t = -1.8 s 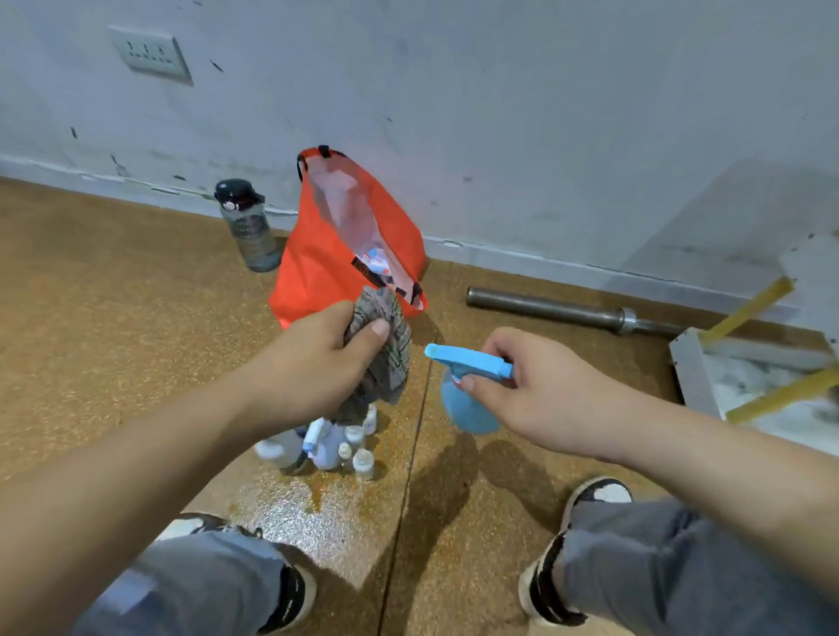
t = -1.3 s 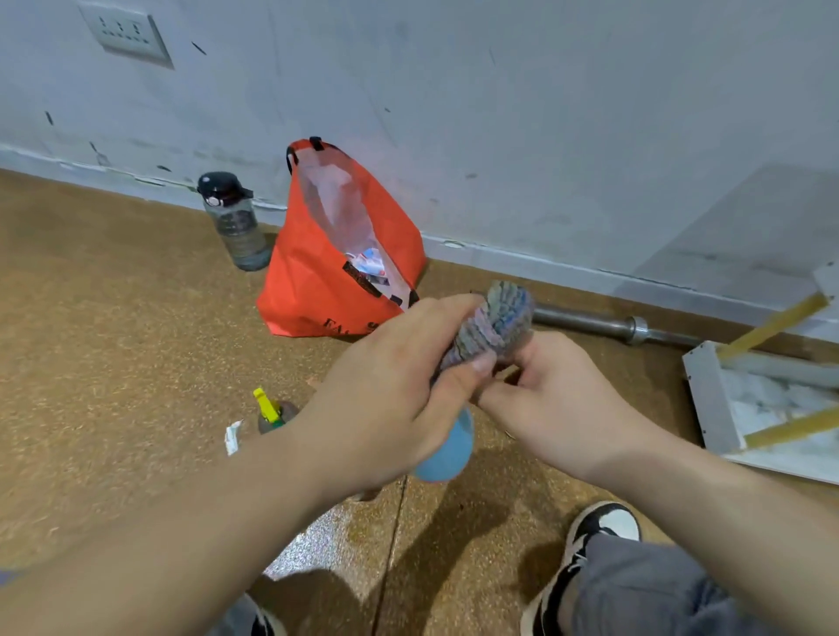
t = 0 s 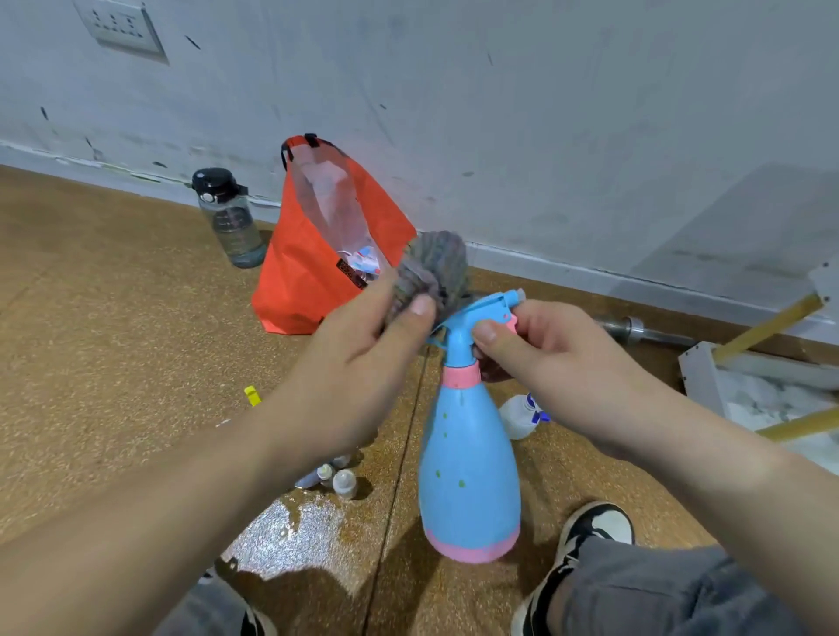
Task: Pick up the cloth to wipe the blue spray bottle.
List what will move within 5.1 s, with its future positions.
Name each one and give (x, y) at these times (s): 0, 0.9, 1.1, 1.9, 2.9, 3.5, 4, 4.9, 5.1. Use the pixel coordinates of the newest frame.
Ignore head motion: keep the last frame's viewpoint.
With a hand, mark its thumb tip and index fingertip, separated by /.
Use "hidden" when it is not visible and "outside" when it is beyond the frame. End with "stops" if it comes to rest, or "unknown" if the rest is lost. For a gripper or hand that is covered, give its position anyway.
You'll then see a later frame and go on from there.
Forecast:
grey striped cloth: (430, 275) (468, 315) (379, 334) (423, 372) (414, 389) (400, 385) (415, 380) (443, 299) (449, 325)
blue and pink spray bottle: (468, 443) (459, 408) (490, 427) (464, 394) (487, 347) (442, 400) (477, 359) (460, 389) (484, 366)
left hand: (427, 303)/(457, 283) (443, 352)/(469, 311) (372, 289)/(390, 312) (424, 319)/(450, 347) (418, 338)/(446, 355) (434, 330)/(450, 358) (416, 337)/(438, 351) (464, 305)/(437, 327) (491, 298)/(466, 342)
right hand: (471, 317)/(465, 348) (479, 340)/(477, 359) (523, 279)/(509, 325) (533, 284)/(510, 306) (582, 253)/(556, 278) (524, 289)/(496, 315) (565, 266)/(537, 290) (501, 278)/(475, 297) (477, 296)/(481, 349)

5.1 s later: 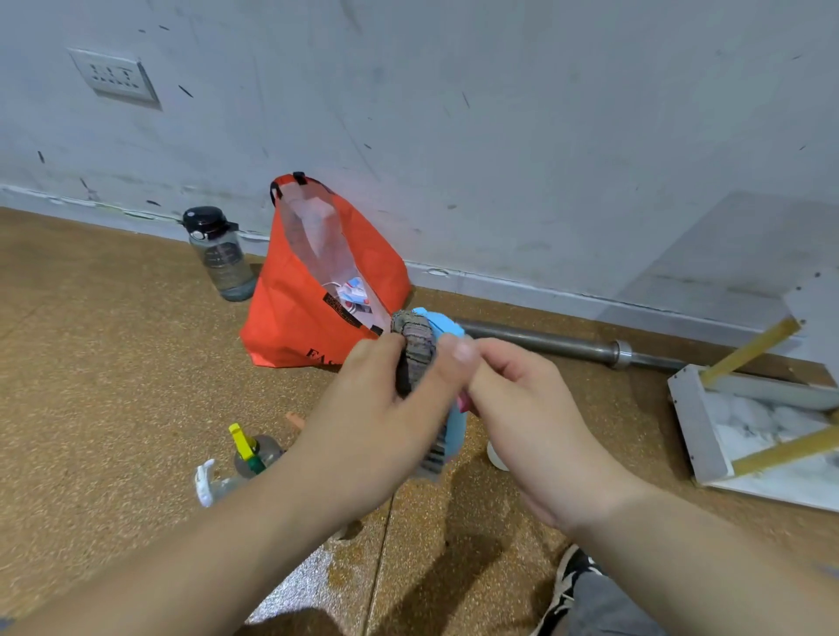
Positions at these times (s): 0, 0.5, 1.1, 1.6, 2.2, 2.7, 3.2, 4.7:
grey striped cloth: (417, 367) (365, 364) (364, 424) (465, 386) (443, 377) (450, 377) (466, 379) (408, 448)
blue and pink spray bottle: (452, 407) (420, 386) (429, 494) (464, 329) (464, 340) (481, 378) (485, 322) (467, 383)
left hand: (453, 341)/(436, 382) (377, 304)/(369, 352) (405, 311)/(418, 350) (473, 427)/(455, 367) (451, 388)/(462, 378) (444, 412)/(452, 383) (459, 416)/(465, 377) (411, 387)/(430, 405)
right hand: (444, 337)/(450, 390) (424, 361)/(411, 369) (448, 361)/(434, 385) (472, 332)/(456, 348) (476, 337)/(449, 330) (509, 319)/(484, 321) (499, 321)/(469, 322) (496, 306)/(493, 313)

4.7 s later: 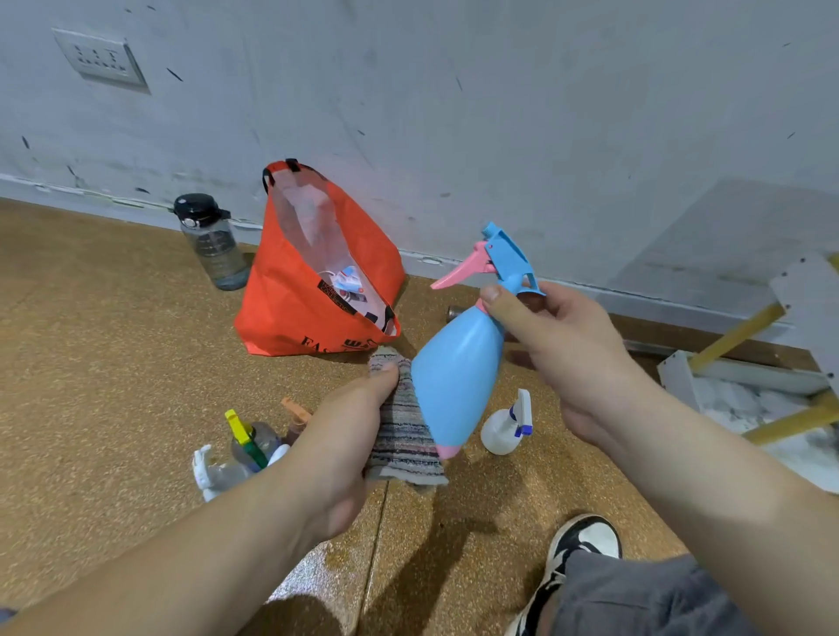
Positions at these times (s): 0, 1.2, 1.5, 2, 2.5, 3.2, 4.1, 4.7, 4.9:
grey striped cloth: (404, 426) (428, 333) (414, 357) (403, 348) (366, 411) (383, 388) (412, 342) (425, 386) (384, 449)
blue and pink spray bottle: (461, 363) (453, 403) (443, 417) (436, 339) (419, 415) (413, 422) (436, 381) (444, 367) (441, 402)
left hand: (406, 368)/(425, 385) (436, 355)/(455, 349) (449, 377)/(447, 343) (426, 375)/(394, 343) (401, 359)/(420, 379) (413, 339)/(439, 347) (410, 348)/(428, 343) (415, 344)/(429, 362) (379, 385)/(407, 405)
right hand: (490, 286)/(487, 294) (461, 346)/(450, 299) (447, 358)/(450, 336) (455, 338)/(446, 334) (488, 310)/(480, 301) (477, 314)/(473, 305) (468, 325)/(467, 325) (472, 328)/(469, 328) (503, 323)/(498, 316)

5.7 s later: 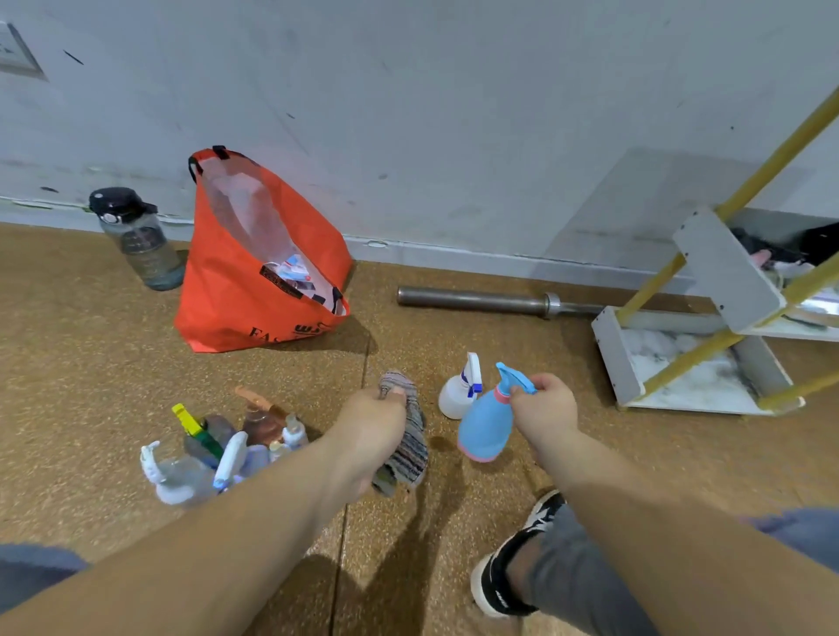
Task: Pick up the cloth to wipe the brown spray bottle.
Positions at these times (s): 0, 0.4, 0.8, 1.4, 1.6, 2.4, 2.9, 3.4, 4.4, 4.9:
grey striped cloth: (406, 435) (443, 432) (411, 446) (292, 514) (233, 503) (214, 441) (232, 394) (293, 290) (387, 329) (357, 325)
translucent brown spray bottle: (264, 420) (264, 420) (264, 420) (264, 420) (264, 420) (256, 419) (283, 341) (402, 414) (443, 377) (425, 351)
left hand: (403, 380)/(393, 393) (444, 387)/(420, 386) (415, 403)/(391, 400) (297, 463)/(293, 493) (237, 470)/(232, 493) (211, 439)/(207, 465) (215, 364)/(216, 378) (256, 248)/(272, 295) (371, 272)/(398, 304) (341, 276)/(367, 298)
right hand: (514, 389)/(522, 383) (511, 412)/(508, 408) (507, 419)/(527, 407) (329, 468)/(318, 478) (295, 442)/(297, 456) (253, 391)/(252, 402) (277, 302)/(280, 312) (391, 344)/(379, 343) (412, 304)/(398, 308) (406, 283)/(383, 283)

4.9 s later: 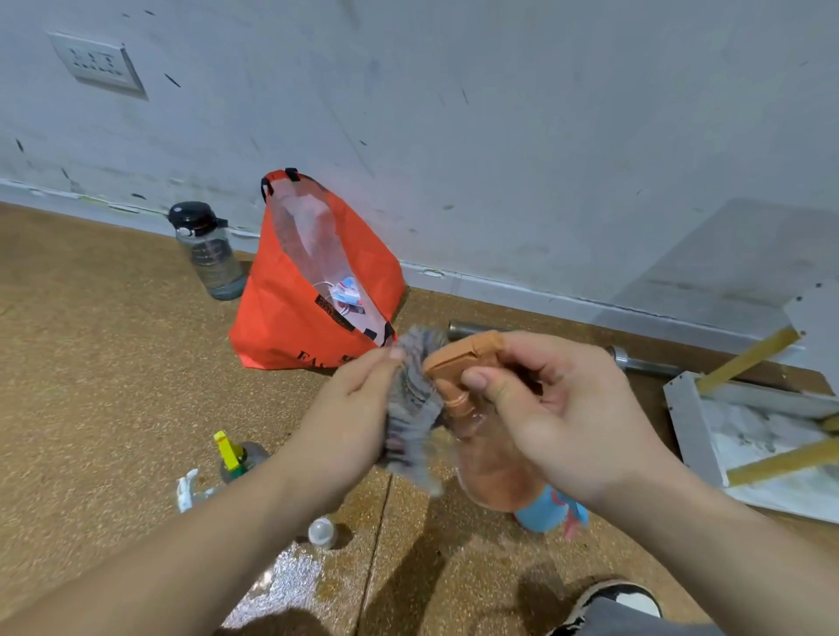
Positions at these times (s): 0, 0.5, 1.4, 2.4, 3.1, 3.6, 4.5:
grey striped cloth: (413, 407) (435, 385) (473, 358) (430, 364) (388, 377) (392, 363) (418, 381)
translucent brown spray bottle: (488, 443) (459, 455) (432, 471) (490, 521) (453, 461) (435, 461) (450, 414)
left hand: (402, 346)/(428, 375) (409, 339)/(426, 370) (435, 375)/(455, 334) (418, 365)/(407, 400) (386, 351)/(403, 371) (378, 367)/(401, 354) (415, 366)/(428, 399)
right hand: (478, 371)/(452, 372) (446, 379)/(423, 376) (453, 402)/(432, 426) (430, 422)/(459, 443) (444, 370)/(444, 404) (454, 349)/(448, 374) (461, 321)/(453, 327)

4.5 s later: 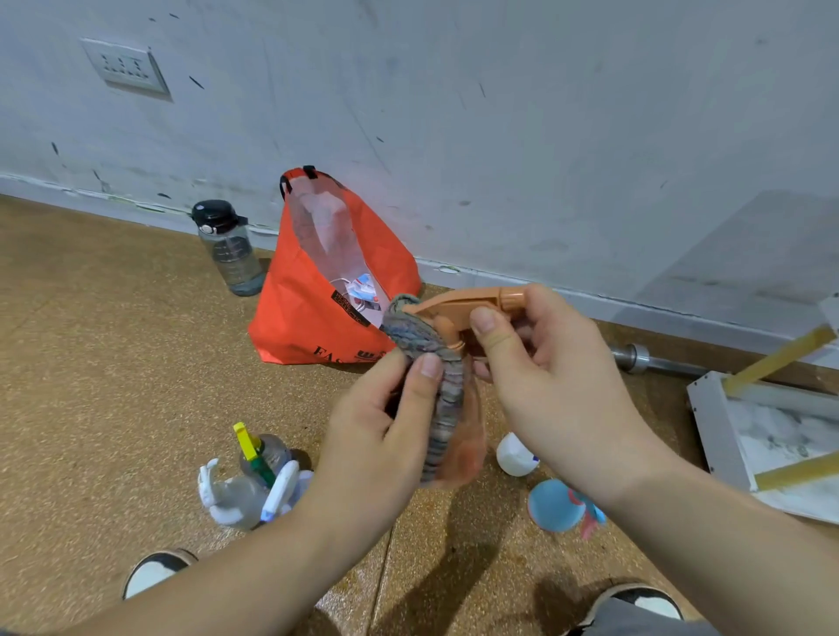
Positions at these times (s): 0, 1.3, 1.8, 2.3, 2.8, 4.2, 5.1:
grey striped cloth: (433, 374) (433, 372) (417, 397) (415, 405) (439, 391) (437, 350) (430, 368)
translucent brown spray bottle: (464, 407) (462, 355) (447, 397) (464, 363) (498, 341) (481, 396) (474, 398)
left hand: (429, 358)/(442, 392) (444, 373)/(444, 372) (403, 359)/(429, 402) (413, 350)/(434, 391) (458, 330)/(492, 350) (474, 355)/(485, 315) (460, 317)/(471, 322)
right hand: (476, 313)/(468, 320) (505, 291)/(485, 287) (520, 294)/(496, 289) (558, 252)/(527, 251) (605, 226)/(574, 227) (487, 293)/(494, 298) (466, 323)/(524, 316)

